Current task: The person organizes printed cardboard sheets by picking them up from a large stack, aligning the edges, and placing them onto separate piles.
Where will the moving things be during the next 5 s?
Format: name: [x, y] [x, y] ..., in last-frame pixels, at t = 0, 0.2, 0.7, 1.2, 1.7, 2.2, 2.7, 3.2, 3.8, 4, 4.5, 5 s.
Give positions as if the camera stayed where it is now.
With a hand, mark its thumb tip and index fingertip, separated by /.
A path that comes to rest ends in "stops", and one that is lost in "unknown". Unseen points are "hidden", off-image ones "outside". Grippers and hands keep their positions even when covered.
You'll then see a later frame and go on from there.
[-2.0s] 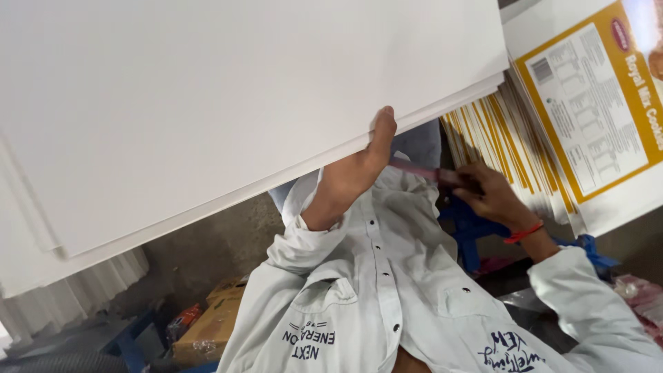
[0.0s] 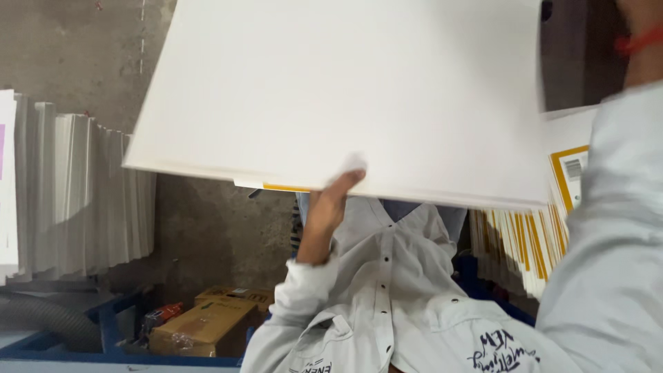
long red knife with wooden handle: hidden [452, 106] [390, 206] stops
bunch of printed cookie box sheets: [347, 83] [343, 54] [390, 66] [503, 68] [387, 51] [374, 80] [346, 61] [367, 82] [353, 61] [364, 65] [360, 81] [367, 78]
left hand: [360, 173]/[359, 161] [361, 143]/[359, 139] [427, 163]/[424, 159] [247, 124]/[224, 112] [233, 121]/[242, 122] [260, 134]/[250, 131] [221, 69]/[220, 70] [230, 100]/[215, 86] [269, 118]/[239, 102] [265, 125]/[237, 105] [270, 128]/[242, 122] [271, 143]/[259, 131]
right hand: [551, 9]/[561, 2] [498, 133]/[494, 124] [502, 162]/[474, 143] [653, 132]/[662, 102] [336, 157]/[322, 134] [358, 174]/[358, 145] [489, 39]/[487, 41] [513, 82]/[500, 85] [461, 93]/[477, 74] [465, 112]/[488, 92] [453, 133]/[479, 114] [463, 148]/[474, 131]

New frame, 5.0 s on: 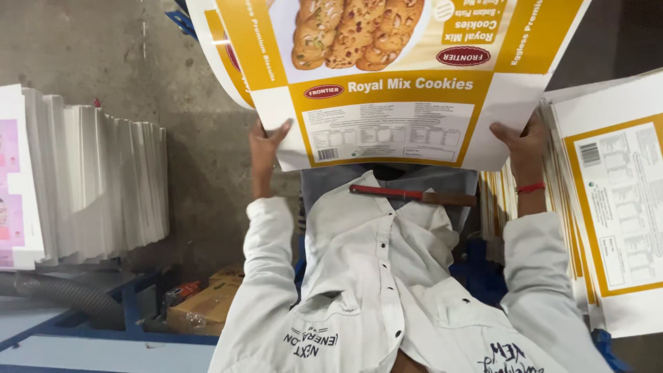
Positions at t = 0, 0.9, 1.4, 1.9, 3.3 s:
long red knife with wooden handle: [412, 195] [412, 195] [412, 195] [412, 195] [469, 217]
bunch of printed cookie box sheets: [394, 52] outside outside outside outside
large roll of laminated cookie box sheets: [223, 57] [223, 57] [223, 57] [223, 57] [386, 68]
left hand: [290, 123]/[278, 111] [498, 89]/[475, 43] [662, 150]/[653, 130] [608, 150]/[584, 128] [247, 17]/[245, 41]
right hand: [487, 128]/[499, 111] [626, 219]/outside outside [647, 317]/[656, 333] [474, 216]/[472, 205]

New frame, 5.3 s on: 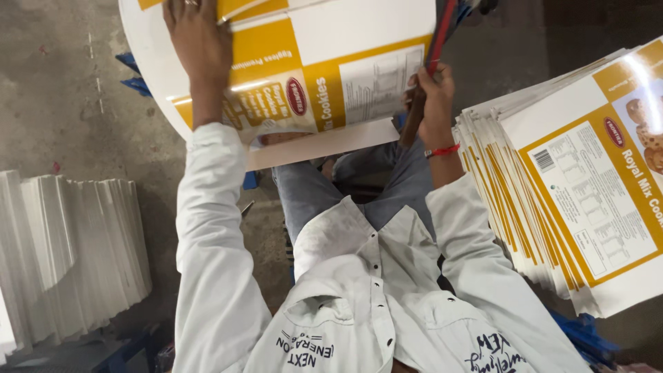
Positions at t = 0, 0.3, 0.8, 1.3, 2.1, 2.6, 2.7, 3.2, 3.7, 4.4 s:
long red knife with wooden handle: [428, 70] [385, 113] [385, 103] [446, 61] [359, 102] [449, 56] [409, 86] [358, 96] [412, 80] [436, 54]
bunch of printed cookie box sheets: hidden [302, 40] [269, 17] outside [234, 22] [294, 18] [304, 25] [271, 16] [298, 21] outside
large roll of laminated cookie box sheets: [290, 62] [318, 89] [307, 73] [297, 58] [314, 68] [315, 78] [320, 85] [309, 70] [314, 82] [295, 59]
left hand: [223, 27]/outside [281, 91]/[262, 39] unknown
right hand: [424, 70]/[426, 71] [388, 100]/[385, 109] [381, 110]/[381, 116] [445, 52]/[440, 53] [361, 110]/[361, 113] [441, 47]/[437, 51] [410, 60]/[406, 63] [361, 104]/[361, 107] [412, 57]/[405, 66] [427, 50]/[425, 55]

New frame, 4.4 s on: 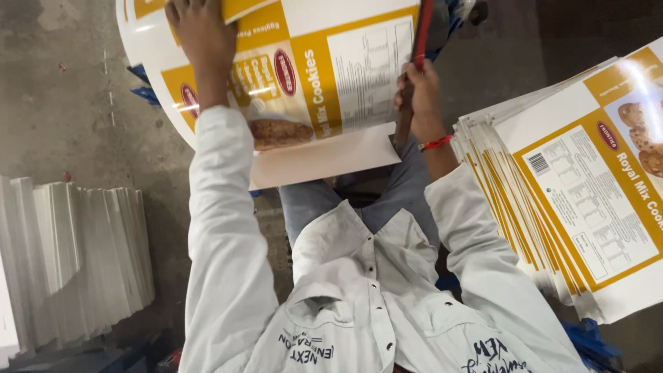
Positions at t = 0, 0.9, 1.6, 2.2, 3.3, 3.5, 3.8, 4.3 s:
long red knife with wooden handle: [416, 67] [341, 118] [424, 64] [349, 97] [334, 123] [374, 94] [424, 76] [335, 136]
bunch of printed cookie box sheets: [202, 12] [282, 30] [288, 29] [263, 6] [280, 35] [217, 10] [286, 12] [289, 38]
large roll of laminated cookie box sheets: [285, 73] [303, 97] [308, 102] [299, 77] [300, 106] [293, 87] [302, 90] [310, 112]
left hand: [233, 24]/outside [238, 71]/[225, 32] [255, 83]/[240, 45] [230, 50]/[213, 10] [243, 82]/[227, 47] [235, 37]/outside [252, 62]/[237, 21] [249, 92]/[235, 64]
right hand: [408, 63]/[406, 68] [337, 122]/[339, 126] [410, 65]/[404, 73] [345, 106]/[346, 109] [328, 123]/[331, 131] [367, 98]/[365, 105] [414, 71]/[410, 77] [325, 134]/[329, 144]

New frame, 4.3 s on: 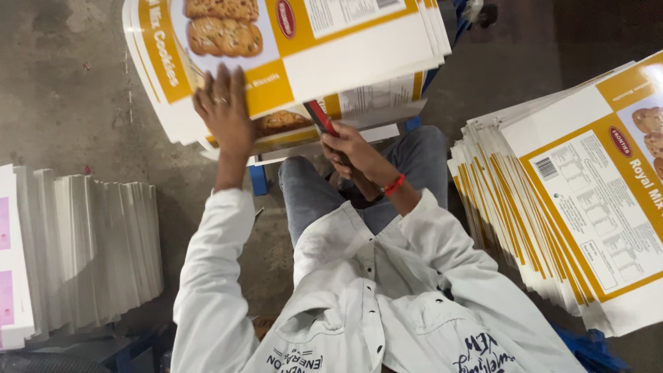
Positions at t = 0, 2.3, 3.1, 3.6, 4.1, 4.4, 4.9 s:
long red knife with wooden handle: [335, 138] hidden [385, 235] stops
bunch of printed cookie box sheets: [290, 41] [298, 85] [296, 76] [319, 103] [354, 106] [357, 90] [291, 79]
large roll of laminated cookie box sheets: [311, 114] [320, 130] stops
left hand: [252, 96]/[237, 68] [249, 85]/[252, 75] [254, 116]/[254, 85] [199, 152]/[184, 142] [244, 182]/[246, 161] [186, 212]/[222, 161] [267, 180]/[270, 165]
right hand: [325, 136]/[328, 146] [414, 244]/[408, 234] [415, 31]/[411, 25] [429, 150]/[428, 147] [455, 174]/[450, 159] [471, 148]/[470, 137] [336, 172]/[334, 166]

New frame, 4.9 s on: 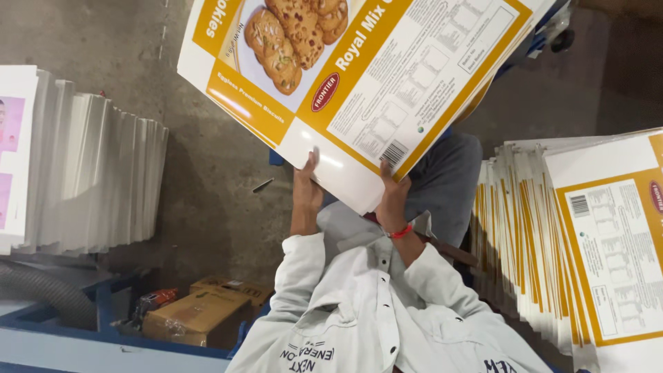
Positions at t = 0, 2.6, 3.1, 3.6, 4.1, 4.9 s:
long red knife with wooden handle: [435, 245] [435, 245] [425, 232] [418, 223] [441, 243] [513, 194]
bunch of printed cookie box sheets: [363, 57] [348, 73] [347, 56] [344, 72] [343, 81] [333, 78]
left hand: [308, 154]/[310, 140] [231, 95]/[228, 94] [286, 167]/[289, 146] [386, 157]/[382, 149] [384, 160]/[374, 148] [406, 161]/[405, 150]
right hand: [383, 164]/[380, 157] [605, 166]/[625, 122] [306, 166]/[281, 134] [420, 234]/[425, 221] [447, 248]/[448, 240] [515, 197]/[519, 187]

